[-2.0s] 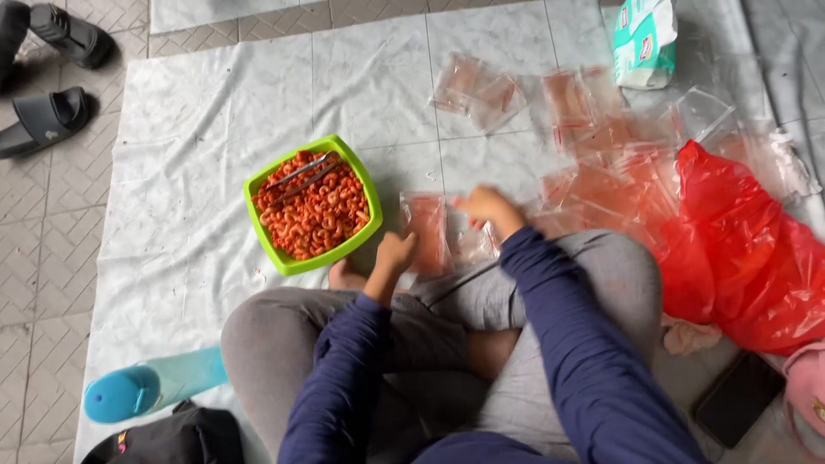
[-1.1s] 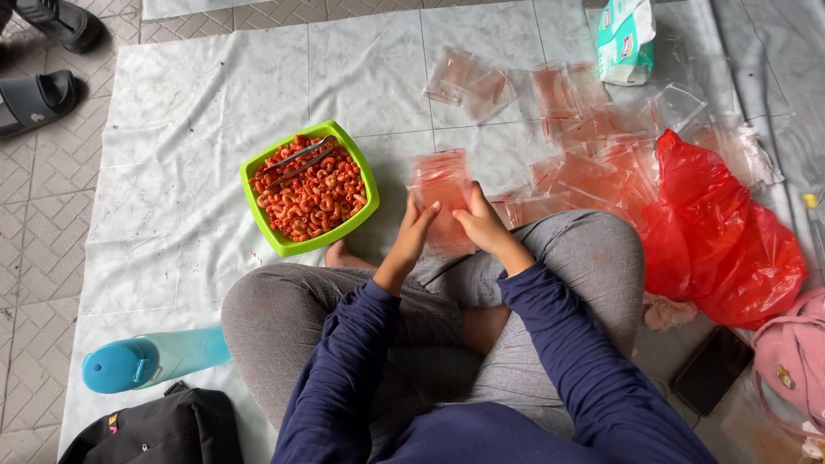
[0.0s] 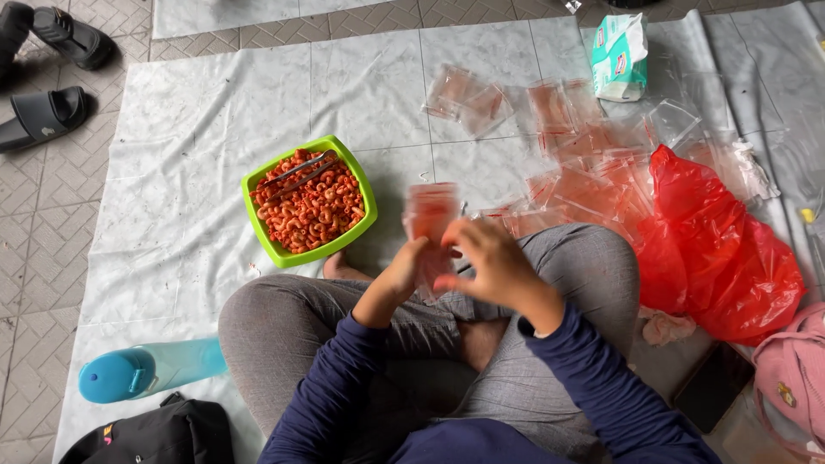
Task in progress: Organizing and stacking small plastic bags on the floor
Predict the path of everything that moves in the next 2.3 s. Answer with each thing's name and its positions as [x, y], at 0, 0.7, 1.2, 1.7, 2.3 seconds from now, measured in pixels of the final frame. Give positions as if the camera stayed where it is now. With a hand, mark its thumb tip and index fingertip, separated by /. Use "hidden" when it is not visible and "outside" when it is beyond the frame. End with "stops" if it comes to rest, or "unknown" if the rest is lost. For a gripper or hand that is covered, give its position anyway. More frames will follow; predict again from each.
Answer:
stack of small clear plastic bags: [431, 235] [446, 282] [411, 250] [419, 250] [434, 249]
small clear plastic bag: hidden hidden [622, 165] [623, 169] [435, 237]
left hand: [435, 239]/[450, 238] [451, 265]/[471, 261] [407, 236]/[427, 233] [410, 228]/[423, 224] [415, 214]/[447, 220]
right hand: [434, 286]/[445, 235] [432, 240]/[419, 224] [571, 189]/[583, 168] [591, 201]/[602, 177] [449, 229]/[455, 232]

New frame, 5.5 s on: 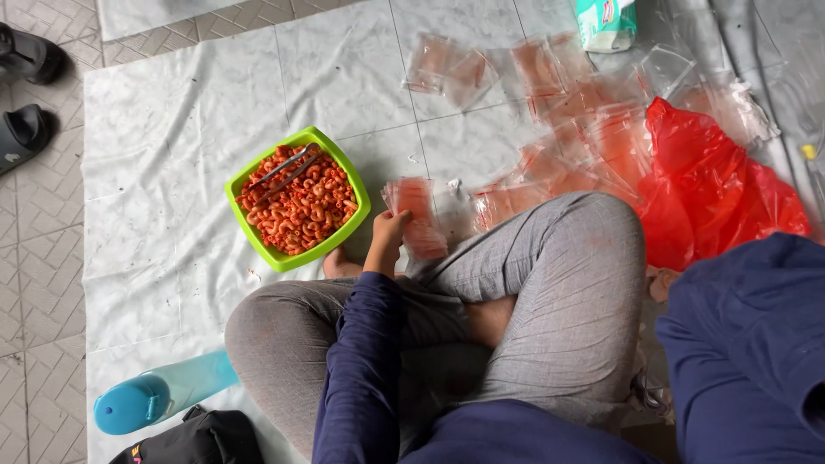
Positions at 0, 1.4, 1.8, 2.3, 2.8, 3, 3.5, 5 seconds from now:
stack of small clear plastic bags: [415, 218] [411, 236] [410, 230] [409, 216] [407, 208] [378, 198] [426, 213] [426, 212]
small bunch of clear plastic bags: [509, 202] [511, 198] [511, 192] [438, 160] [447, 167] [444, 155] [448, 190] [428, 132]
left hand: [410, 214]/[406, 213] [411, 203]/[415, 218] [405, 202]/[406, 216] [391, 174]/[398, 185] [404, 177]/[400, 177] [380, 169]/[362, 158] [400, 182]/[432, 181] [408, 210]/[418, 204]

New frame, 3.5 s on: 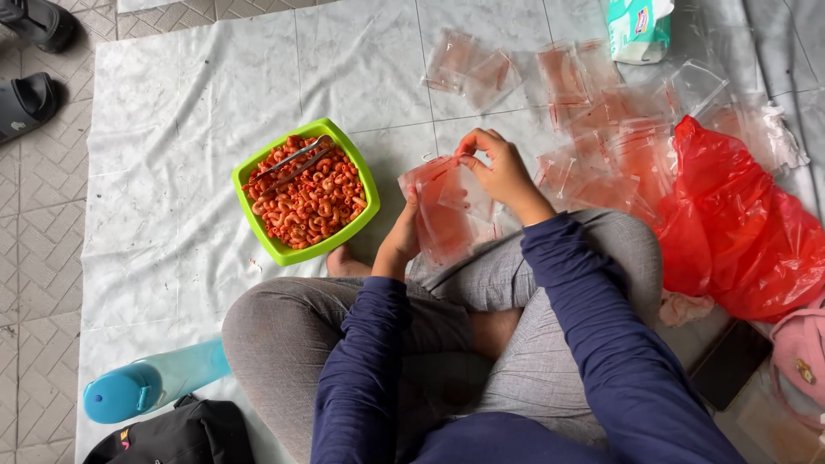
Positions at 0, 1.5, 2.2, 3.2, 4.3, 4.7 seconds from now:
stack of small clear plastic bags: [436, 213] [434, 210] [432, 209] [437, 210] [411, 201] [443, 229]
small bunch of clear plastic bags: [462, 191] [446, 130] [438, 200] hidden hidden hidden
small clear plastic bag: hidden hidden hidden hidden [479, 133] [443, 221]
left hand: [412, 179]/[444, 179] [416, 207]/[427, 201] [423, 197]/[433, 195] [443, 199]/[440, 197] [410, 171]/[417, 174] [427, 173]/[460, 189]
right hand: [458, 155]/[462, 153] [480, 137]/[489, 139] [442, 192]/[453, 174] [425, 184]/[423, 177] [505, 149]/[502, 142] [457, 203]/[444, 193]

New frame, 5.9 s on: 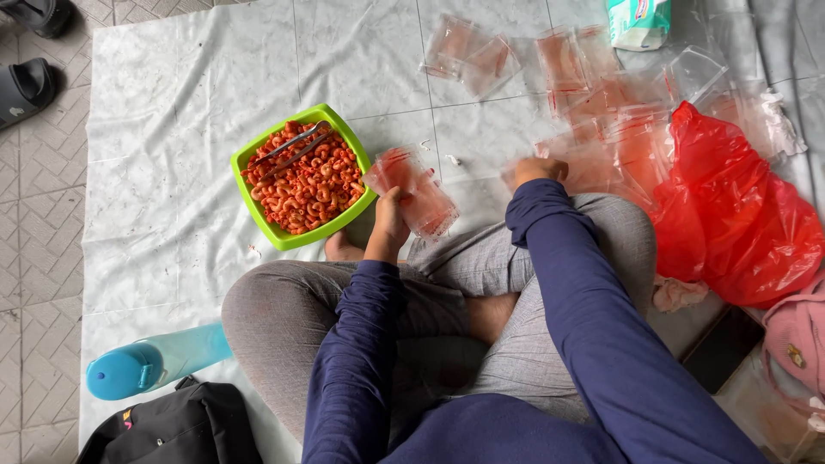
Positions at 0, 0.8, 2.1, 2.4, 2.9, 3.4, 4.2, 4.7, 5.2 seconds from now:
stack of small clear plastic bags: [411, 193] [404, 195] [415, 193] [417, 202] [432, 204] [436, 204] [445, 214] stops
small red-tinted plastic bag: [526, 174] [522, 164] [422, 187] [422, 200] hidden hidden hidden hidden hidden
small bunch of red-tinted plastic bags: [469, 55] [469, 55] [469, 55] [469, 55] [469, 55] [464, 51] [455, 53] [449, 80] [452, 92]
left hand: [408, 196]/[405, 190] [403, 197]/[397, 194] [407, 176]/[421, 174] [415, 186]/[426, 182] [440, 204]/[443, 196] [437, 207]/[449, 188] [446, 211]/[458, 199] [443, 209]/[452, 197] [443, 214]/[449, 201]
right hand: [529, 193]/[529, 179] [515, 181]/[545, 151] [431, 177]/[447, 196] [427, 187]/[448, 195] [424, 165]/[438, 162] [484, 75]/[485, 43] [448, 44]/[459, 50] [444, 81]/[452, 88] [455, 97]/[456, 97]

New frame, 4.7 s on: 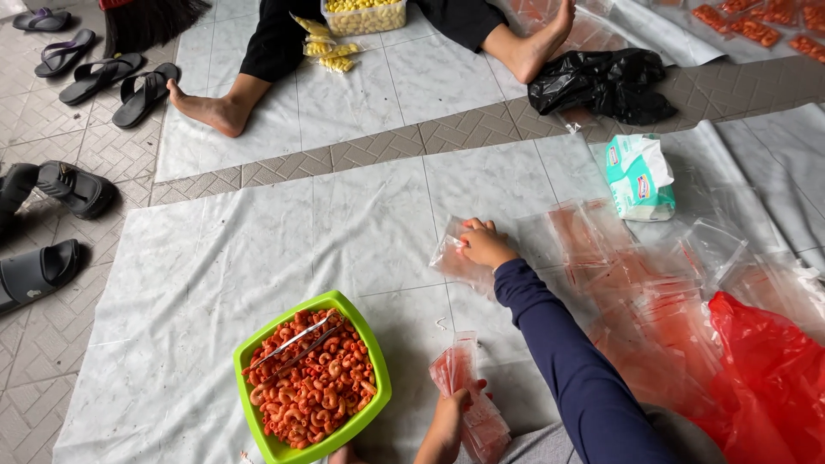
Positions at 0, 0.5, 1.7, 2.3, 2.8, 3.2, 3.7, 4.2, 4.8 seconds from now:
stack of small clear plastic bags: [469, 400] [468, 398] [422, 387] [406, 397] [414, 382] [403, 387] [422, 389] [412, 402] [433, 404]
small bunch of red-tinted plastic bags: [464, 255] [469, 271] [508, 343] [489, 362] [483, 368] [488, 370] [498, 338] [474, 397] [436, 405]
left hand: [468, 398]/[477, 379] [468, 400]/[473, 380] [426, 376]/[428, 359] [415, 395]/[415, 376] [415, 383]/[417, 356] [407, 382]/[407, 357] [421, 376]/[426, 354] [424, 384]/[419, 363] [438, 391]/[442, 377]
right hand: [458, 249]/[466, 254] [471, 266]/[472, 266] [514, 324]/[517, 323] [508, 338]/[512, 338] [500, 353]/[503, 350] [505, 337]/[511, 337] [521, 340]/[519, 346] [475, 411]/[484, 391] [455, 402]/[469, 412]

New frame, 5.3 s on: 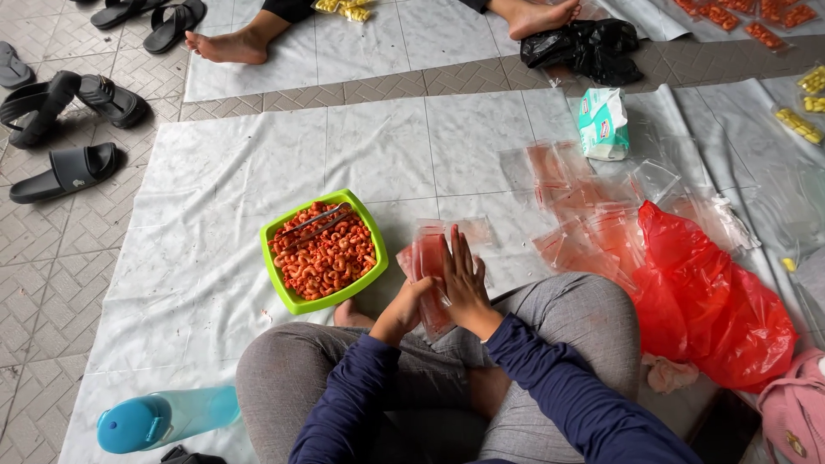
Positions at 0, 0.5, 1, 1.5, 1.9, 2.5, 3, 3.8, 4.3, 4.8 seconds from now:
stack of small clear plastic bags: [431, 277] [432, 278] [404, 267] [422, 269] [438, 274] [426, 272] [422, 267] stops
small clear plastic bag: [470, 232] [470, 232] [466, 228] [484, 250] [461, 247] hidden hidden hidden hidden hidden
small clear plastic bag: hidden hidden hidden hidden [471, 222] [453, 230] [441, 238] [425, 250] hidden hidden
small red-tinted plastic bag: [565, 246] [565, 246] [565, 246] [565, 246] [565, 246] [565, 246] [565, 246] [565, 246] [562, 247] [539, 221]
left hand: [443, 275]/[443, 270] [434, 274]/[441, 279] [409, 257]/[413, 259] [435, 261]/[439, 263] [450, 265]/[452, 260] [430, 261]/[436, 266] [421, 262]/[423, 264] [432, 261]/[438, 264] [418, 267]/[434, 253] [430, 262]/[430, 259]
right hand: [436, 282]/[441, 238] [446, 284]/[444, 243] [464, 271]/[454, 263] [478, 243]/[474, 249] [433, 257]/[441, 232] [462, 241]/[455, 213] [455, 238]/[457, 240] [431, 247]/[425, 256] [574, 259]/[579, 225] [537, 212]/[541, 210]

